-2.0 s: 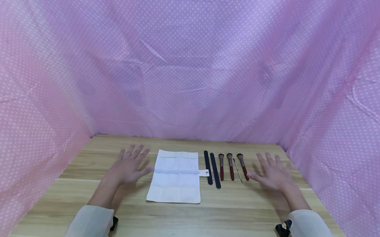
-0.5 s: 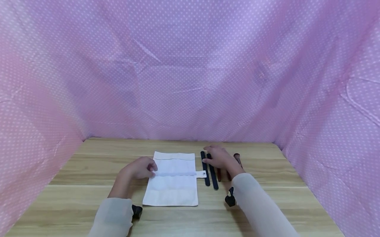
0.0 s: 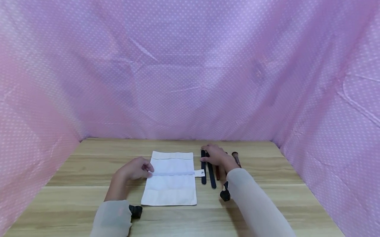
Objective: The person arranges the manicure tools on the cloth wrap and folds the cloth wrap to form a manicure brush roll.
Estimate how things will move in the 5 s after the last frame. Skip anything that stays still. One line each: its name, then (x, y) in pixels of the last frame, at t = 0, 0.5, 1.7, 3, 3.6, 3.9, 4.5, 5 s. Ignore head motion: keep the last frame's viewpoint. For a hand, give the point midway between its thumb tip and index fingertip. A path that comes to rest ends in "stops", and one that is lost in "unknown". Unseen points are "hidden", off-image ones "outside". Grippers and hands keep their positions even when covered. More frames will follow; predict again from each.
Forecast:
black nail file: (204, 167) (204, 166) (202, 162) (175, 141) (163, 150) (161, 152) (160, 154) (158, 160)
right hand: (199, 155) (199, 155) (197, 144) (180, 125) (169, 133) (166, 135) (163, 142) (162, 147)

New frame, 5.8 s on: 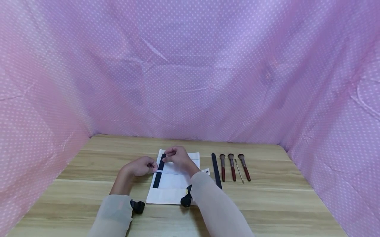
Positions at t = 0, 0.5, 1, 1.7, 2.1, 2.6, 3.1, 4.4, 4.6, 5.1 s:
black nail file: (216, 170) (216, 170) (216, 170) (216, 170) (216, 170) (219, 172) (217, 167) (182, 151) (180, 154) (175, 156)
left hand: (153, 173) (153, 173) (154, 170) (166, 171) (165, 176) stops
right hand: (161, 158) (159, 162) (174, 151) (208, 150) (212, 155) (211, 159) (211, 152) (190, 135) (186, 137) (178, 143)

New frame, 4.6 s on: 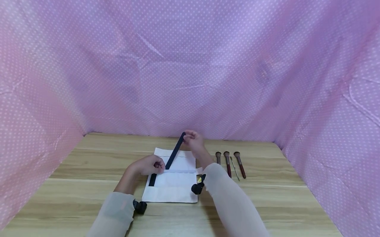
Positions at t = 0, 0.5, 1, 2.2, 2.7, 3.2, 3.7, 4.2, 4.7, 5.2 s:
black nail file: (175, 151) (170, 153) (167, 160) (165, 173) stops
right hand: (182, 135) (174, 140) (169, 147) (165, 161) (172, 157) (202, 151) (218, 161) (211, 163) (209, 163) (207, 158)

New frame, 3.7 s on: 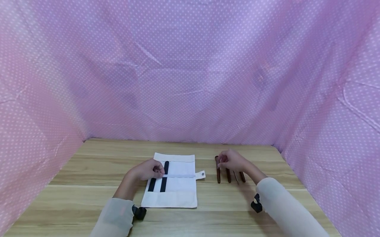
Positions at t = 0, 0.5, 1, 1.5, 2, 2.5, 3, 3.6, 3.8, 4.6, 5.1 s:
red-handled brush: (218, 169) (214, 169) (212, 168) (211, 163) (206, 157) (194, 152) (182, 155) (175, 161) (174, 163) (174, 165) (174, 168)
right hand: (217, 165) (210, 167) (208, 167) (207, 162) (201, 153) (189, 148) (180, 150) (173, 155) (172, 157) stops

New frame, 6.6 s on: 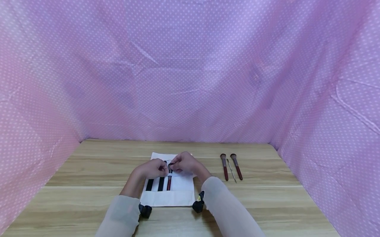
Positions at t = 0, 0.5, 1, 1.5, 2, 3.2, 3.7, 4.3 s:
red-handled brush: (225, 167) (225, 167) (225, 167) (225, 167) (223, 167) (213, 162) (204, 153) (188, 149)
left hand: (164, 176) (165, 176) (165, 176) (164, 176) (165, 176) (167, 173) (174, 175) (173, 178)
right hand: (168, 169) (184, 155) (215, 152) (227, 161) (220, 163) (206, 158) (198, 148) (185, 142)

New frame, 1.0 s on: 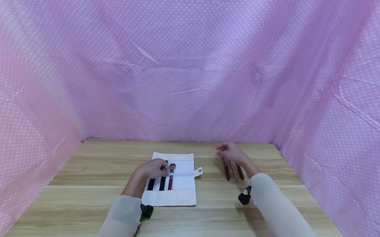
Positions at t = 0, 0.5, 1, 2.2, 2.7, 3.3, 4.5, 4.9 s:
red-handled brush: (226, 167) (226, 167) (225, 167) (215, 162) (205, 153) (189, 149) (180, 160) (179, 164)
left hand: (166, 176) (166, 177) (166, 176) (168, 173) (175, 175) (174, 178) stops
right hand: (216, 152) (228, 161) (221, 163) (207, 158) (199, 148) (186, 142) (178, 152) (177, 157)

